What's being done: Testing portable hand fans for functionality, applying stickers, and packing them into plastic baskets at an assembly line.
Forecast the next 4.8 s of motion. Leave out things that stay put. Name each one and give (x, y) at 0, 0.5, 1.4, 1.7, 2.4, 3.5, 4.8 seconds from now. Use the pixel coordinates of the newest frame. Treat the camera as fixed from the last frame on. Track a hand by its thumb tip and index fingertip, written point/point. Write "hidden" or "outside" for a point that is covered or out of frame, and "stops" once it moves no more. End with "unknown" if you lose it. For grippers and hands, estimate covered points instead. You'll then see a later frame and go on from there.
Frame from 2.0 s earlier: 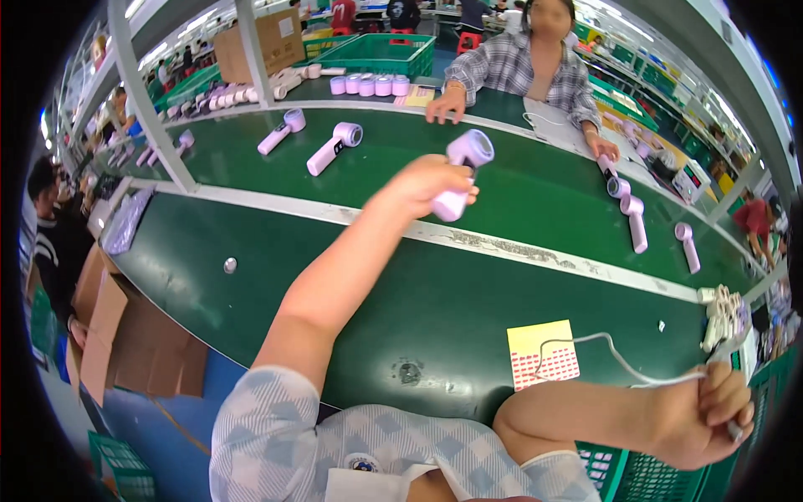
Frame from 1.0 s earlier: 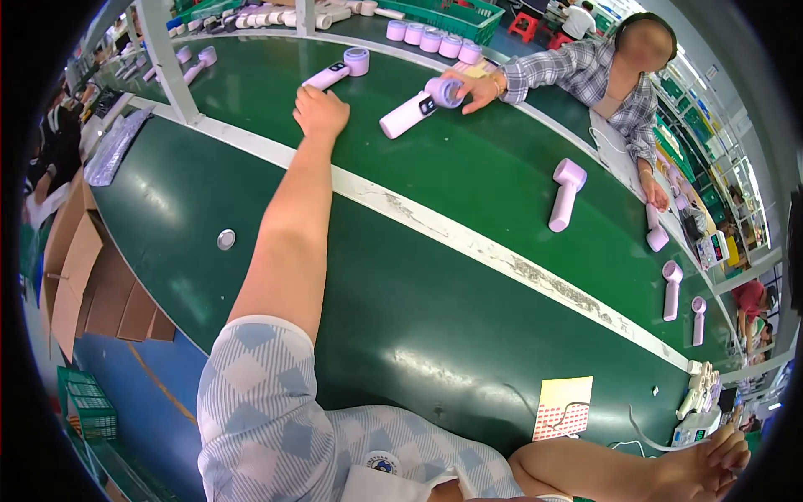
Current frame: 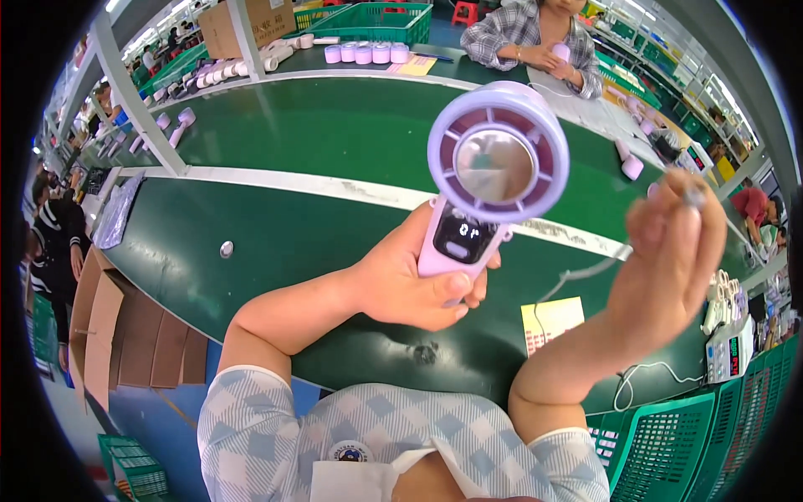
lilac handheld fan: (474, 211) (530, 286) (516, 297) (517, 298) (599, 450) (549, 295) (623, 496)
white charging cable: (590, 270) (567, 321) hidden hidden (592, 270) (623, 296) (605, 287)
left hand: (465, 288)/(484, 218) (504, 340)/(536, 244) (481, 354)/(527, 268) (479, 351)/(529, 264) (452, 386)/(496, 359) (490, 352)/(541, 269) (457, 384)/(489, 332)
right hand: (692, 203)/(684, 158) (661, 217)/(644, 156) (657, 214)/(607, 154) (662, 215)/(611, 157) (729, 210)/(712, 174) (759, 293)/(753, 241) (768, 288)/(762, 245)

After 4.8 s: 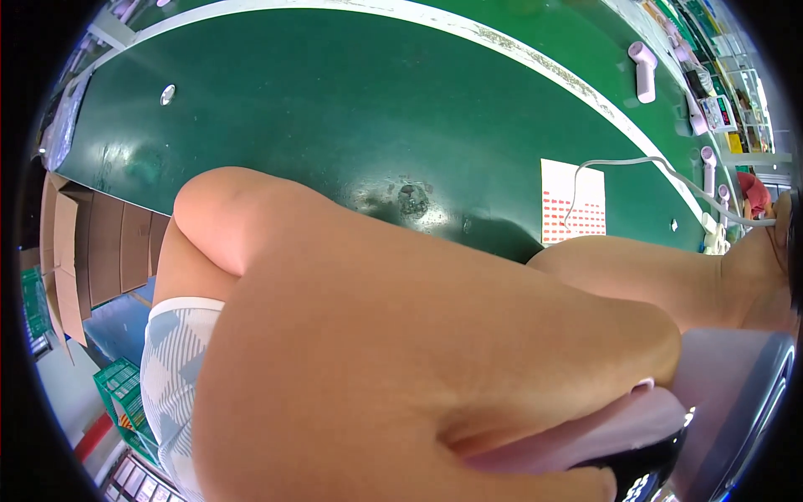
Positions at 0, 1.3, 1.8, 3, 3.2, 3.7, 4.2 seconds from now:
lilac handheld fan: (646, 442) (677, 149) (639, 155) (611, 122) (611, 123) (620, 123) (560, 87)
white charging cable: (659, 163) hidden hidden (758, 231) (754, 227) (706, 169) (685, 151)
left hand: (482, 236)/(525, 166) (594, 252)/(649, 107) (552, 187)/(629, 101) (524, 188)/(614, 68) (530, 191)/(613, 70) (524, 174)/(619, 43) (544, 105)/(556, 75)

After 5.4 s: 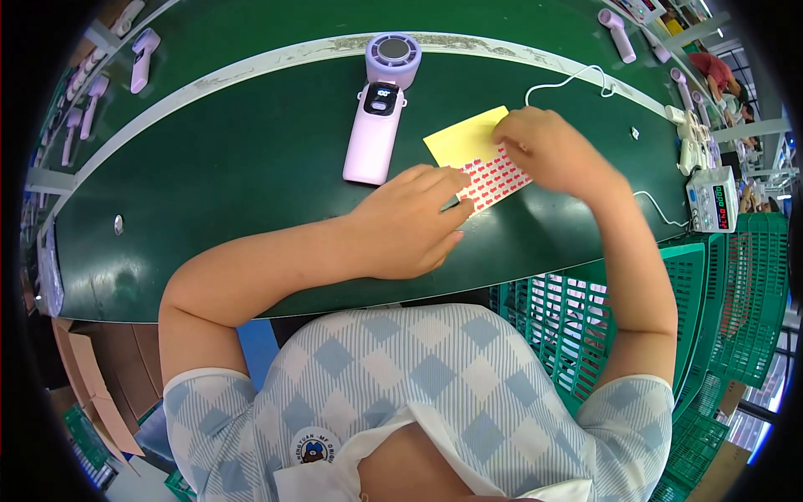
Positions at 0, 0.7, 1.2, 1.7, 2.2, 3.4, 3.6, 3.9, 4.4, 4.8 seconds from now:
yellow sheet of red stickers: (482, 159) (481, 160) (501, 157) stops
right hand: (517, 153)/(504, 146) (495, 173)/(492, 160) (496, 173)/(492, 158) (499, 174)/(493, 155) (502, 174)/(495, 157) (495, 162)/(496, 152) (514, 137)/(510, 140) (433, 128)/(434, 136) (393, 116)/(413, 103) (378, 107)/(400, 94)

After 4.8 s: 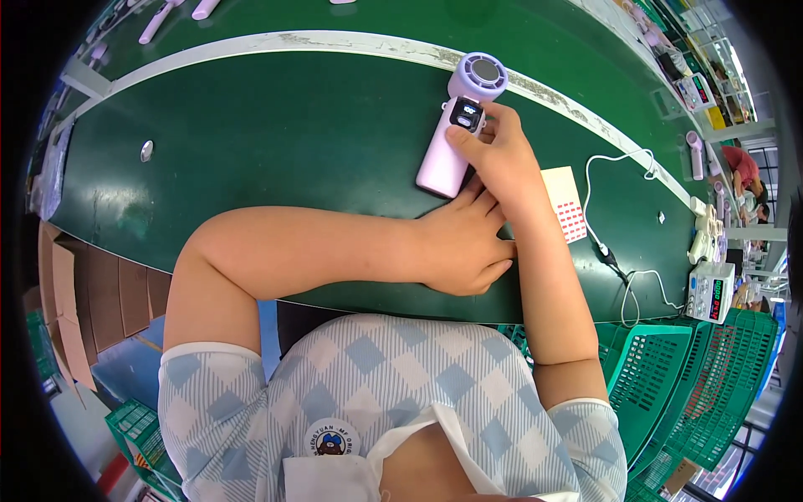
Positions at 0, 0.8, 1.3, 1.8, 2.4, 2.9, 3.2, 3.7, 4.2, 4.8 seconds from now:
lilac handheld fan: (462, 124) (460, 115) (709, 317) (597, 371) (586, 346) (611, 352) (580, 370) (583, 352) stops
left hand: (504, 262)/(520, 241) (502, 256)/(525, 236) (457, 230)/(498, 216) (420, 306)/(456, 291) (412, 301)/(452, 280) (414, 301)/(451, 281) (416, 300)/(452, 278) (413, 294)/(449, 272) (420, 302)/(451, 277) (426, 309)/(457, 285)
right hand: (465, 131)/(482, 124) (455, 95)/(459, 111) (734, 311)/(730, 297) (600, 367)/(598, 369) (586, 350)/(596, 345) (610, 362)/(610, 359) (587, 389)/(586, 381) (583, 364)/(579, 363) (583, 343)/(588, 338) (582, 361)/(582, 355)

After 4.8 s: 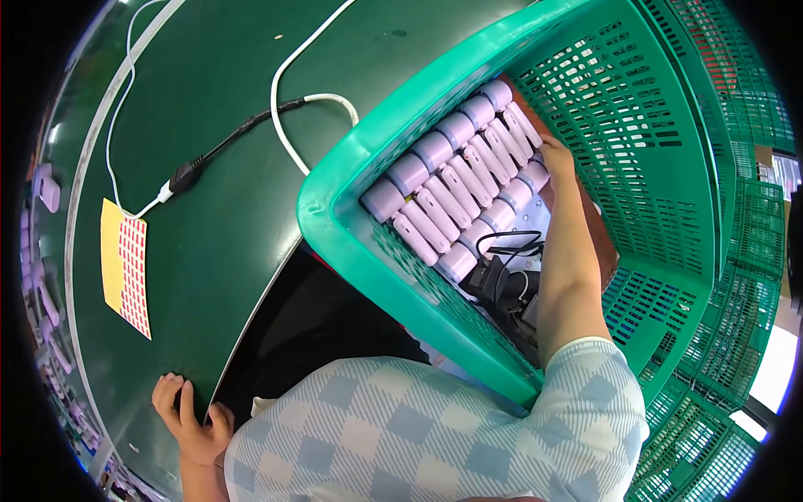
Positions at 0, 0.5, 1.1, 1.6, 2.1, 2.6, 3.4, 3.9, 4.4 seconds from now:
lilac handheld fan: (39, 282) (39, 282) (39, 282) (39, 282) (43, 284) (46, 320) (84, 381) (98, 379) (97, 378)
lilac handheld fan: hidden hidden hidden hidden hidden hidden (82, 409) (89, 435) (91, 443)
left hand: (209, 406)/(189, 383) (215, 403)/(193, 381) (84, 340)/(81, 335) (51, 280)/(55, 289) (48, 276)/(56, 288) (63, 323)/(64, 322) (110, 393)/(91, 360) (122, 402)/(94, 373) (128, 409)/(93, 375)
right hand: (542, 146)/(537, 138) (577, 79)/(570, 77) (80, 186)/(97, 157) (98, 282)/(95, 276) (106, 280)/(103, 280) (88, 325)/(88, 299) (96, 382)/(94, 350) (116, 386)/(102, 352) (117, 386)/(101, 357)

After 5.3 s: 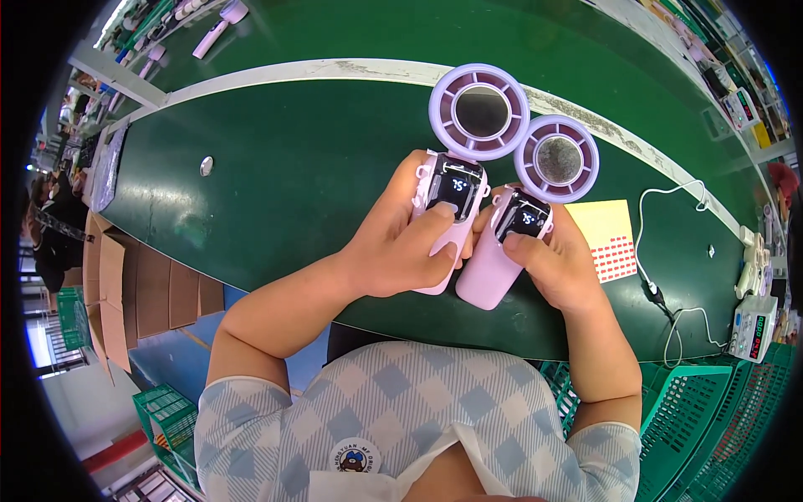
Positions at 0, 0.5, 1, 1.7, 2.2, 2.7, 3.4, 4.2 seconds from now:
lilac handheld fan: (524, 216) (521, 214) (521, 214) (496, 221) (488, 209) stops
lilac handheld fan: (455, 184) (456, 183) (457, 183) (463, 189) (463, 189) (480, 208) (457, 198) (447, 180)
left hand: (434, 241)/(461, 156) (435, 233)/(455, 156) (432, 238)/(458, 156) (436, 238)/(456, 170) (444, 236)/(459, 171) (463, 247)/(478, 187) (427, 251)/(449, 150) (416, 242)/(444, 143)
right hand: (507, 247)/(496, 200) (508, 246)/(493, 197) (508, 247)/(493, 199) (494, 193)/(482, 192) (491, 205)/(499, 166) (478, 240)/(461, 191) (539, 187)/(519, 176) (525, 181)/(511, 186)

